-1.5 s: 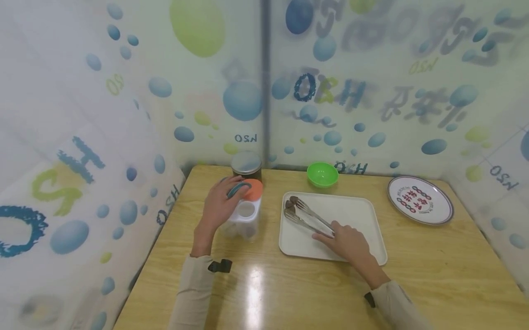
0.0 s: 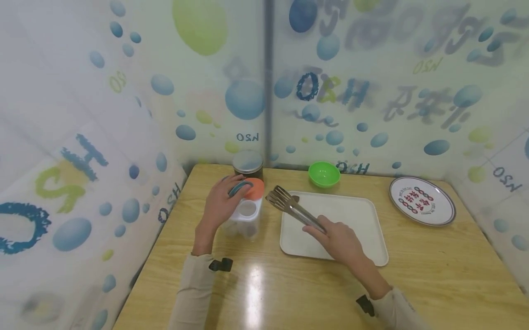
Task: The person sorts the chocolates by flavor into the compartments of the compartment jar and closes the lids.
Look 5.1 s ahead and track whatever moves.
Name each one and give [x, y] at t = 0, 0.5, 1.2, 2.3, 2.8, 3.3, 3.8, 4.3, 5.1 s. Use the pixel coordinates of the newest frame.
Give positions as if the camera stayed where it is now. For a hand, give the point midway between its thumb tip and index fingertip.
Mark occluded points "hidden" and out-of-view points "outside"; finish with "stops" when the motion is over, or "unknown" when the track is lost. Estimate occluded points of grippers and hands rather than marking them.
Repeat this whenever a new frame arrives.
metal tongs: [298, 211] [277, 214] [297, 209] [313, 210] [312, 211] [309, 207] [295, 206] [275, 218] [286, 215]
dark chocolate piece: [277, 197] [253, 202] hidden hidden hidden hidden hidden hidden hidden
dark chocolate piece: [295, 198] [295, 198] [295, 198] [295, 198] [297, 199] [295, 193] [276, 188] [255, 202] hidden
right hand: [307, 232] [290, 235] [304, 230] [317, 223] [314, 226] [314, 222] [301, 222] [285, 237] [292, 231]

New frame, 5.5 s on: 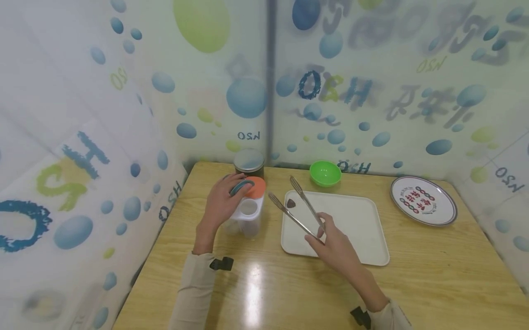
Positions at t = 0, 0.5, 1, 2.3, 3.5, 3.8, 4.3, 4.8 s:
metal tongs: [302, 210] [307, 214] [309, 218] [307, 212] [281, 220] [292, 220] [326, 224] [372, 231]
right hand: [307, 226] [313, 229] [315, 231] [314, 227] [291, 238] [300, 238] [330, 242] [376, 246]

